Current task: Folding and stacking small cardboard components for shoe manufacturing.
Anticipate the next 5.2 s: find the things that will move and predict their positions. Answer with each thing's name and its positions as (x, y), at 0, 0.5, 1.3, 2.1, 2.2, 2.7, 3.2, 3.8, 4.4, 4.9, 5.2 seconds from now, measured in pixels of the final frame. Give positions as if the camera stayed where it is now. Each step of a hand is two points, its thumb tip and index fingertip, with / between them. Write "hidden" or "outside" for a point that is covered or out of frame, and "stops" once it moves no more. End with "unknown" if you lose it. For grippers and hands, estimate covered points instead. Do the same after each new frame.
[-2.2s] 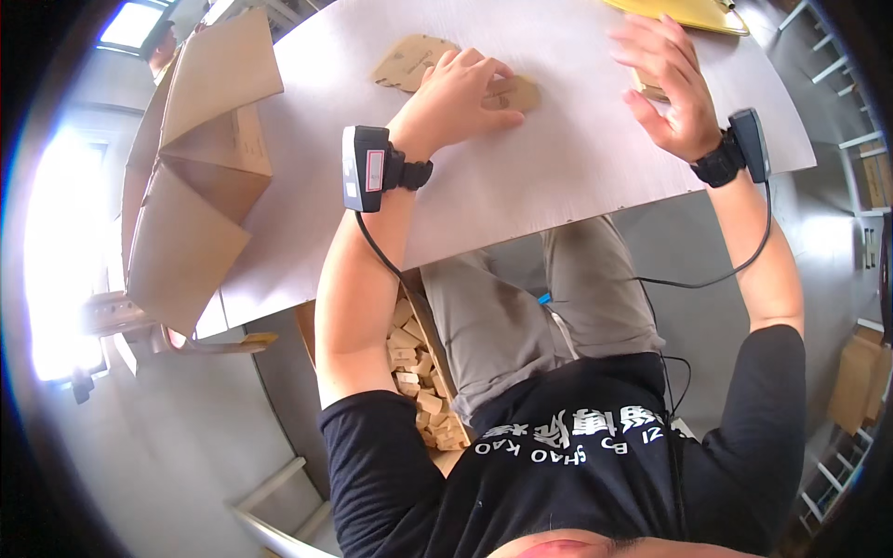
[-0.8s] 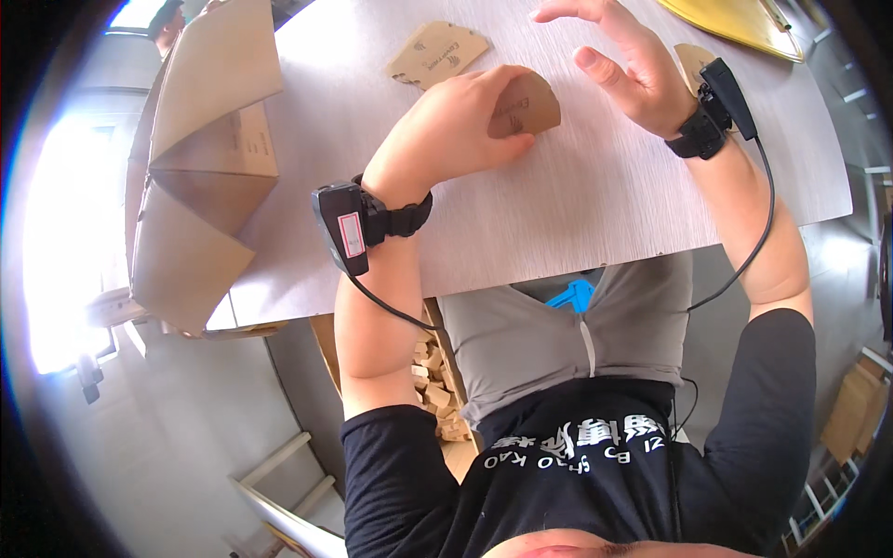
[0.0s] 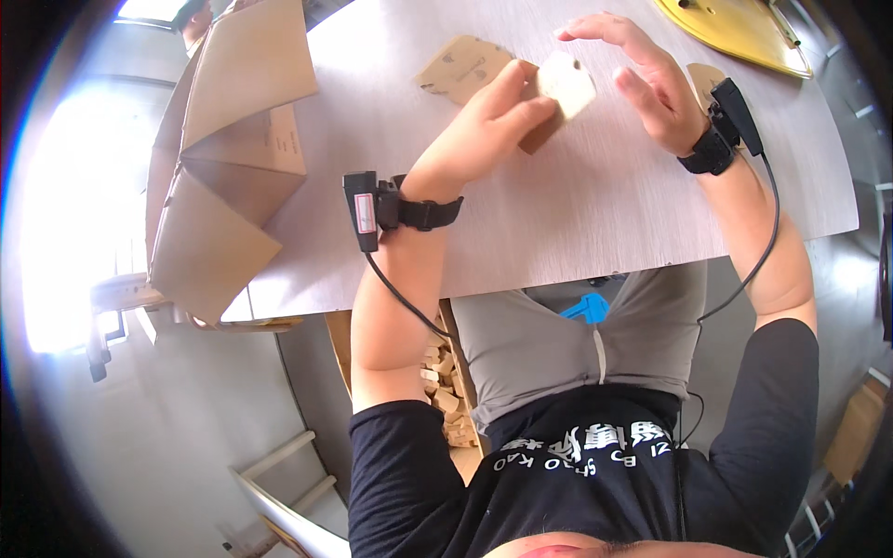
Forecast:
brown cardboard sleeve: (557, 98) (569, 110) (582, 124) (578, 112) (581, 116) (580, 125) (583, 127) (576, 111) (579, 151) (573, 99) (573, 98)
left hand: (546, 104)/(544, 97) (582, 148)/(582, 98) (600, 189)/(585, 107) (599, 154)/(597, 114) (596, 165)/(592, 122) (594, 188)/(588, 97) (593, 153)/(593, 90) (608, 172)/(596, 82) (569, 158)/(607, 139) (548, 77)/(550, 68) (539, 62)/(547, 60)
right hand: (611, 76)/(572, 34) (597, 101)/(590, 83) (597, 124)/(603, 120) (627, 71)/(533, 61) (627, 77)/(532, 64) (615, 121)/(539, 73) (585, 117)/(544, 73) (594, 146)/(604, 133) (602, 133)/(591, 124) (579, 76)/(550, 67) (582, 57)/(559, 55)

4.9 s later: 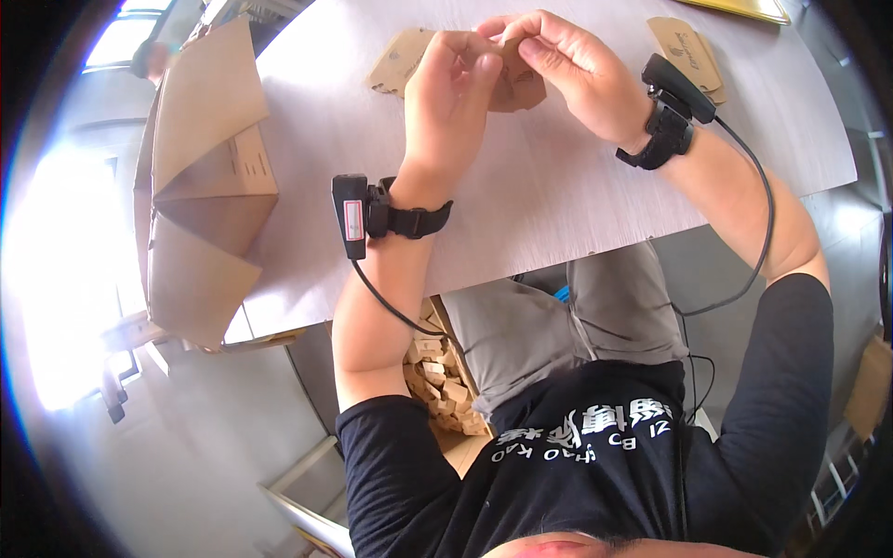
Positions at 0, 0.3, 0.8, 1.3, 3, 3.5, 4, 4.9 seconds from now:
brown cardboard sleeve: (516, 77) (518, 76) (519, 67) (518, 80) (368, 376) (392, 372) (401, 356) hidden
left hand: (487, 58)/(489, 48) (477, 45)/(485, 41) (483, 53)/(487, 43) (480, 60)/(481, 27) (338, 409)/(355, 371) (371, 388)/(377, 369) (388, 372)/(383, 368) (537, 327)/(520, 306)
right hand: (516, 51)/(485, 48) (519, 31)/(493, 34) (512, 24)/(479, 30) (513, 43)/(487, 18) unknown

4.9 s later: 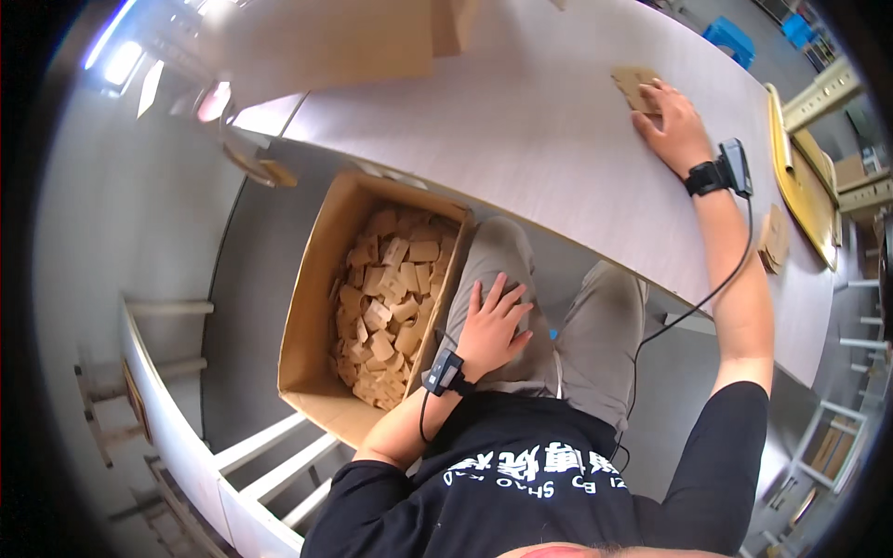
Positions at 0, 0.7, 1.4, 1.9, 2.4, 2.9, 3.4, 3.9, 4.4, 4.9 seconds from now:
brown cardboard sleeve: (638, 89) (693, 124) (728, 162) (725, 159) (725, 163) (713, 191) (712, 179) (721, 186) stops
left hand: (528, 333)/(530, 306) (534, 330)/(544, 304) (685, 103)/(695, 152) (714, 146)/(732, 195) (711, 186)/(710, 169) (679, 243)/(715, 177) (697, 224)/(705, 185) (707, 212)/(711, 211) (704, 228)/(716, 196) (697, 234)/(713, 178)
right hand: (636, 113)/(648, 83) (690, 144)/(692, 87) (706, 200)/(738, 135) (714, 236)/(743, 166) (722, 172)/(723, 167) (704, 198)/(725, 198) (708, 217)/(716, 204) (735, 211)/(721, 189) (759, 183)/(694, 131) (736, 202)/(692, 131)

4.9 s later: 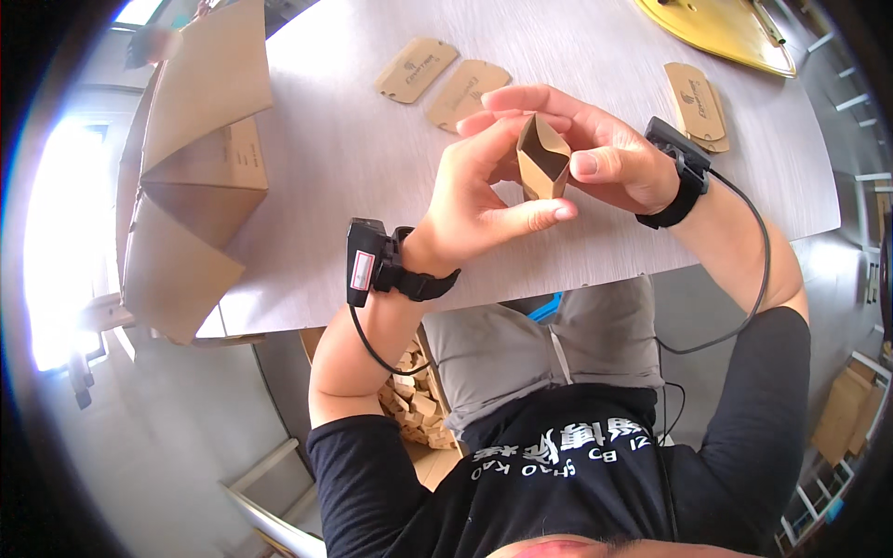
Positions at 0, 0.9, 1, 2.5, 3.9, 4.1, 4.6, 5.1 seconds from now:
brown cardboard sleeve: (543, 160) (548, 184) (548, 184) (546, 172) (554, 217) (554, 228) (527, 165) (532, 185)
left hand: (570, 222)/(557, 126) (562, 244)/(572, 159) (562, 244)/(572, 161) (566, 228)/(575, 132) (549, 230)/(607, 191) (550, 249)/(605, 207) (508, 163)/(577, 144) (520, 166)/(574, 163)
right hand: (577, 178)/(479, 104) (567, 197)/(561, 175) (567, 201)/(561, 179) (565, 204)/(569, 161) (563, 180)/(594, 156) (575, 195)/(595, 166) (550, 113)/(559, 109) (566, 152)/(543, 125)

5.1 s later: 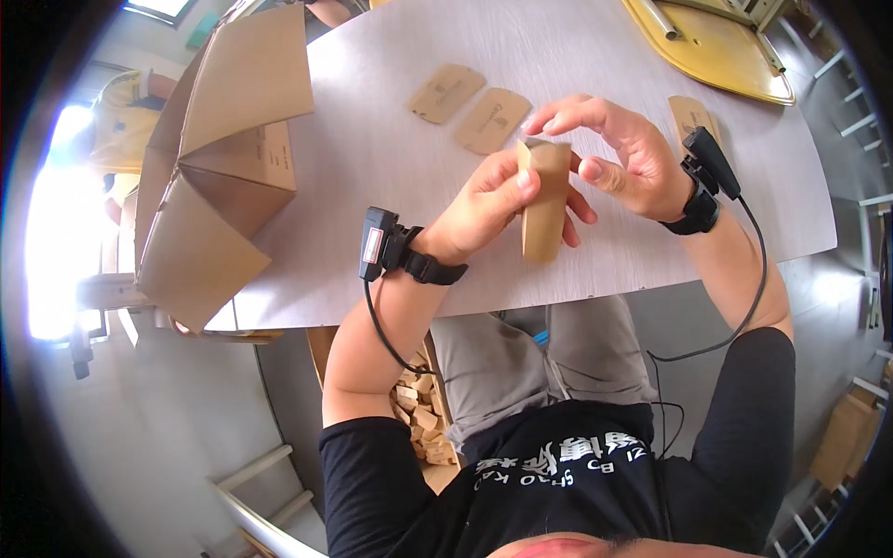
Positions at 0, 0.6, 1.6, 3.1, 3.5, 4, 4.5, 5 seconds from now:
brown cardboard sleeve: (546, 198) (550, 137) (538, 179) (556, 181) (563, 167) (560, 182) (557, 171) (563, 174)
left hand: (536, 179)/(583, 182) (565, 185)/(542, 95) (527, 152)/(584, 165) (568, 195)/(587, 168) (574, 202)/(577, 172) (572, 225)/(574, 180) (576, 221)/(568, 146) (576, 213)/(561, 137)
right hand: (575, 169)/(557, 146) (590, 96)/(571, 106) (565, 148)/(570, 142) (607, 114)/(531, 119) (600, 127)/(522, 123) (578, 147)/(510, 136) (595, 167)/(512, 119) (570, 165)/(527, 114)

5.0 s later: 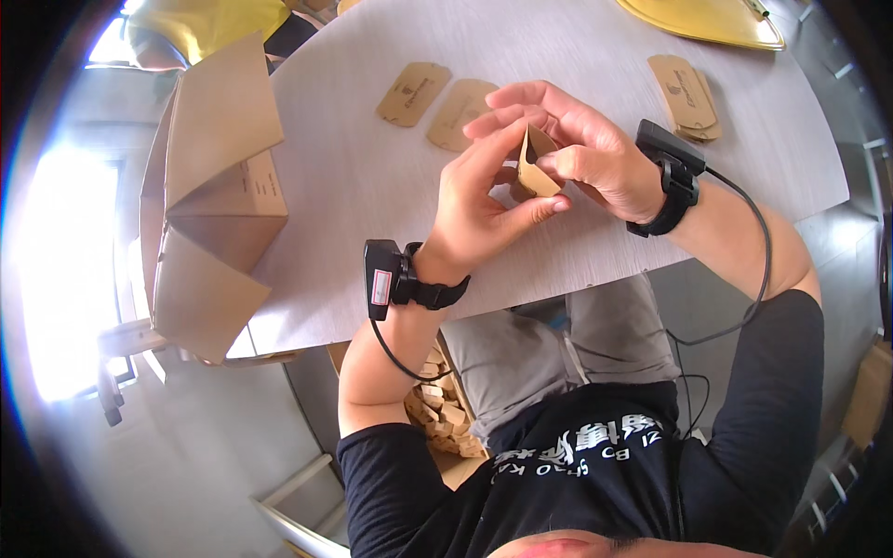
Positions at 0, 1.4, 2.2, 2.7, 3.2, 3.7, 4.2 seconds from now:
brown cardboard sleeve: (539, 165) (535, 186) (536, 185) (531, 175) (537, 186) (543, 213) (534, 200)
left hand: (561, 202)/(533, 124) (559, 224)/(554, 165) (551, 231)/(560, 181) (551, 223)/(553, 169) (554, 234)/(557, 168) (542, 243)/(582, 179) (467, 185)/(573, 147)
right hand: (541, 155)/(489, 108) (560, 205)/(569, 179) (561, 189)/(550, 180) (558, 175)/(549, 169) (549, 208)/(548, 176) (565, 194)/(577, 176) (577, 180)/(599, 151)

